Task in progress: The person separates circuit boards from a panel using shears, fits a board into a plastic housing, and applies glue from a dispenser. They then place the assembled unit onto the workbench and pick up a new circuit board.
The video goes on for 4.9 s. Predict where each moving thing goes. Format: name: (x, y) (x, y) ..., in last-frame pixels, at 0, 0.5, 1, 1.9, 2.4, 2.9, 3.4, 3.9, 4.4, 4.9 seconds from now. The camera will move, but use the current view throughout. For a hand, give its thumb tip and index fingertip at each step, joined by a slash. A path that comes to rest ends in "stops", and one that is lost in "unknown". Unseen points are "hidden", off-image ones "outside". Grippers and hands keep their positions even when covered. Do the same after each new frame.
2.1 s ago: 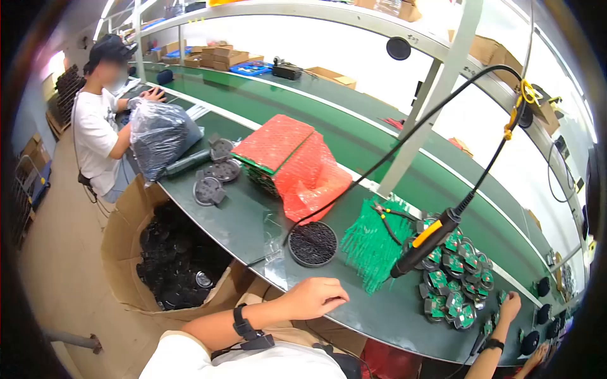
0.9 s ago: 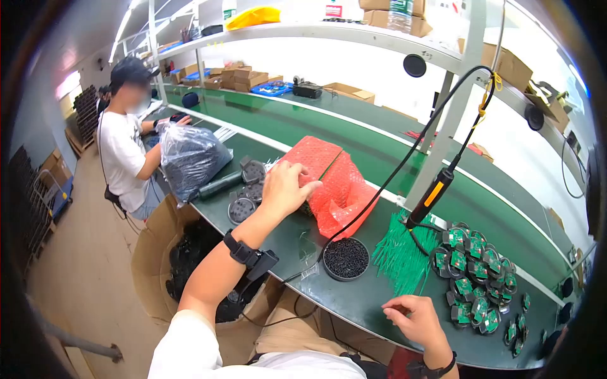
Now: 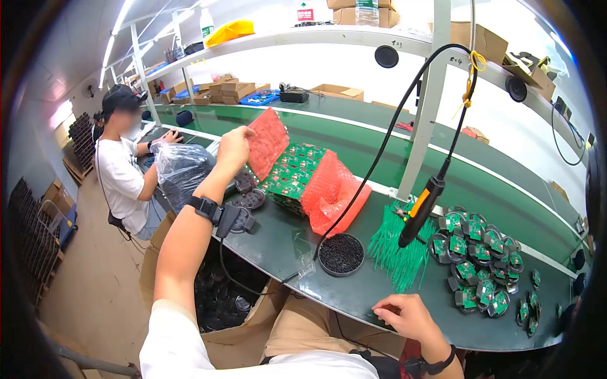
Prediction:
red bubble-wrap sheet with board panel: (266, 142) (271, 153) (278, 155) (307, 162) (304, 171) stops
green circuit board panel: (293, 171) (293, 171) (295, 171) (328, 233) (321, 262) (323, 300) (325, 297) (332, 280) (316, 269) (324, 270)
yellow and black cutting pliers: (406, 214) (406, 214) (406, 214) (406, 214) (406, 214) (405, 217) (482, 204) (389, 308) (365, 319) (363, 322)
left hand: (245, 135)/(252, 133) (245, 161)/(252, 152) (249, 165)/(257, 157) (305, 184)/(313, 176) (297, 264)/(300, 241) (307, 300)/(308, 280) (309, 295)/(311, 278) (317, 281)/(318, 265) (300, 274)/(297, 255) (298, 263)/(306, 250)
right hand: (377, 311)/(376, 308) (298, 218)/(297, 217) (300, 183)/(300, 190) (369, 260)/(368, 262) (366, 310)/(364, 308) (405, 226)/(411, 220) (488, 213)/(480, 204) (379, 323)/(380, 312) (356, 330)/(358, 317) (353, 334)/(352, 330)

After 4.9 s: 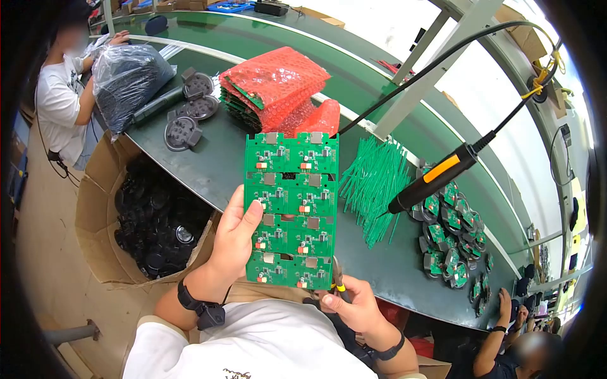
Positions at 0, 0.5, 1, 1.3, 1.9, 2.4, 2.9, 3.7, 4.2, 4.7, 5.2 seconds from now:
green circuit board panel: (291, 210) (277, 199) (280, 202) (287, 211) (290, 222) (298, 232) (300, 235) (301, 243) (307, 255) (294, 251) (294, 257)
yellow and black cutting pliers: (339, 284) (337, 280) (335, 283) (341, 270) (337, 270) (347, 256) (348, 259) (347, 258) (357, 258) (439, 226) (448, 180)
thin green panel edge strip: hidden hidden hidden hidden hidden hidden hidden hidden (341, 276) (401, 261) hidden
left hand: (260, 200)/(271, 180) (249, 196)/(256, 177) (249, 194)/(264, 179) (256, 209)/(261, 183) (260, 206)/(274, 193) (268, 225)/(275, 201) (271, 229)/(281, 208) (264, 226)/(278, 207) (273, 236)/(291, 222) (263, 230)/(283, 219) (264, 238)/(279, 226)
right hand: (323, 296)/(320, 289) (322, 291)/(322, 278) (319, 299)/(314, 285) (325, 280)/(325, 264) (321, 287)/(314, 271) (331, 267)/(332, 251) (331, 268)/(332, 252) (330, 269)/(330, 254) (342, 270)/(332, 255) (427, 230)/(425, 221) (437, 186)/(436, 180)

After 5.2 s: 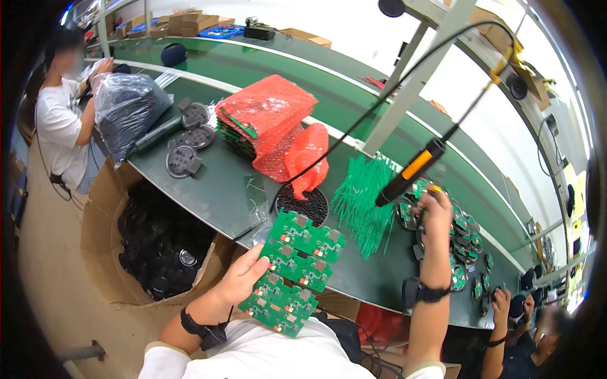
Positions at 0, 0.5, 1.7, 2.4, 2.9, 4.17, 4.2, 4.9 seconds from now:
green circuit board panel: (293, 272) (304, 293) (271, 228) (275, 227) (269, 218) (290, 244) (290, 244) (239, 232)
yellow and black cutting pliers: (435, 189) (355, 257) (327, 273) (321, 276) (317, 291) (333, 266) (333, 266) (368, 261)
left hand: (264, 255)/(278, 244) (301, 291)/(306, 276) (251, 219)/(251, 206) (248, 224)/(252, 216) (241, 215)/(245, 210) (262, 240)/(262, 229) (262, 240)/(262, 230) (216, 213)/(220, 209)
right hand: (424, 196)/(423, 190) (341, 280)/(344, 260) (315, 286)/(315, 275) (309, 288)/(305, 277) (308, 304)/(301, 299) (320, 275)/(316, 267) (320, 275)/(317, 266) (358, 269)/(351, 264)

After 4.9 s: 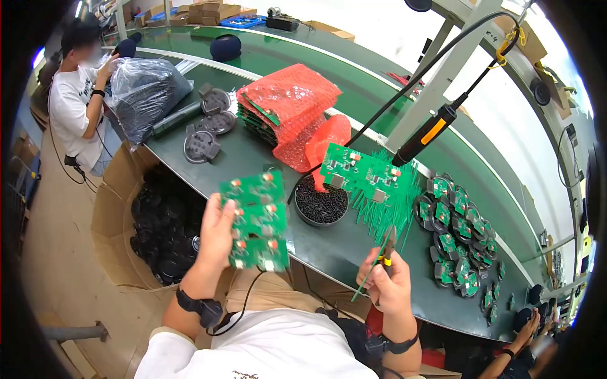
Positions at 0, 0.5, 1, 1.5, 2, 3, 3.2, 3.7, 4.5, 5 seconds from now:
green circuit board panel: (255, 221) (253, 173) stops
yellow and black cutting pliers: (387, 259) (373, 266) (347, 270) (353, 269) (407, 252) (403, 160) (389, 161) (396, 164) (398, 172) (398, 172)
small green circuit board: (380, 182) (358, 192) (326, 216) (335, 234) (316, 231) (268, 216) (268, 218) (269, 215) (340, 236) (341, 244)
small green circuit board: (341, 167) (316, 180) (283, 209) (294, 225) (283, 227) (239, 215) (237, 216) (237, 215) (301, 231) (312, 238)
thin green panel edge strip: (376, 258) (362, 264) (335, 260) (339, 287) (388, 276) hidden hidden hidden hidden hidden
left hand: (233, 199)/(237, 196) (234, 155)/(218, 145) (292, 223)/(281, 183) (299, 234)/(295, 205) (289, 238)/(284, 208) (249, 233)/(237, 201) (248, 234)/(237, 202) (249, 234)/(238, 202) (311, 248)/(304, 216) (314, 245)/(316, 225)
right hand: (376, 267)/(369, 261) (361, 276)/(354, 271) (333, 279)/(332, 273) (345, 279)/(337, 276) (404, 258)/(395, 254) (396, 171)/(400, 158) (387, 176)/(388, 162) (394, 174)/(398, 162) (412, 224)/(421, 213) (330, 239)/(336, 234)

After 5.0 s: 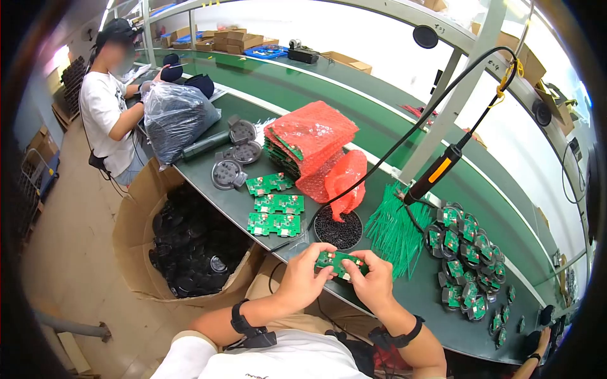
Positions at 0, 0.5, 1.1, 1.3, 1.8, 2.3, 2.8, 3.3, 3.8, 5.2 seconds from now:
round black plastic housing: (228, 174) (228, 174) (228, 174) (231, 172) (294, 236) (360, 283) (360, 289) (358, 284) (357, 285) (364, 270)
small green circuit board: (354, 267) (352, 270) (354, 270) (353, 270) (356, 257) (383, 260) (368, 269) (358, 284) (358, 287) hidden
small green circuit board: (328, 262) (323, 265) (289, 202) stops
left hand: (329, 267)/(333, 249) (335, 272)/(336, 250) (282, 204)/(281, 178) (245, 178)/(232, 157) (297, 262)/(290, 213) (358, 307)/(365, 263) (359, 278)/(357, 260) (345, 300)/(357, 274) (347, 304)/(354, 288) (353, 274)/(362, 259)
right hand: (344, 263)/(349, 259) (348, 267)/(348, 260) (348, 267)/(346, 260) (346, 265)/(345, 259) (354, 255)/(352, 236) (386, 254)/(391, 244) (373, 269)/(375, 255) (366, 282)/(364, 270) (363, 286)/(360, 274) (368, 278)/(367, 262)

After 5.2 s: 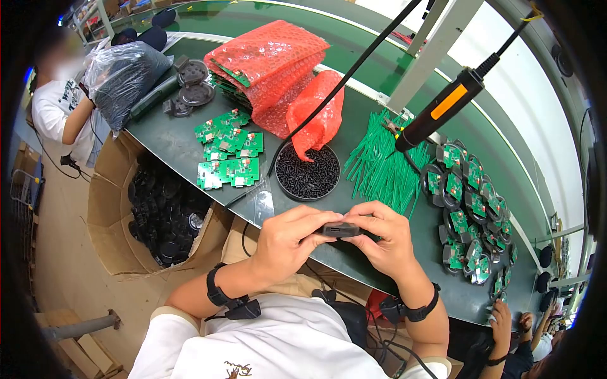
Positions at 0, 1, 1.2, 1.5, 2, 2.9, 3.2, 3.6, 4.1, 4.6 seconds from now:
round black plastic housing: (340, 229) (340, 229) (340, 228) (340, 228) (324, 247) (330, 241) stops
black and orange electric screwdriver: (440, 109) (440, 109) (440, 109) (440, 109) (440, 109) (440, 109) (440, 109) (440, 109) (440, 109) (431, 138)
left hand: (326, 235)/(336, 215) (334, 237)/(335, 217) (333, 235)/(336, 216) (336, 234)/(338, 215) (314, 277)/(320, 247) (322, 277)/(326, 247) (321, 277)/(326, 247) (326, 278)/(329, 247) (311, 189)/(309, 185) (312, 191)/(305, 187)
right hand: (348, 238)/(345, 218) (347, 235)/(353, 223) (347, 235)/(355, 224) (348, 234)/(355, 222) (339, 268)/(341, 248) (343, 242)/(342, 228) (344, 244)/(343, 231) (395, 203)/(398, 201) (436, 134)/(456, 116) (400, 144)/(408, 112)

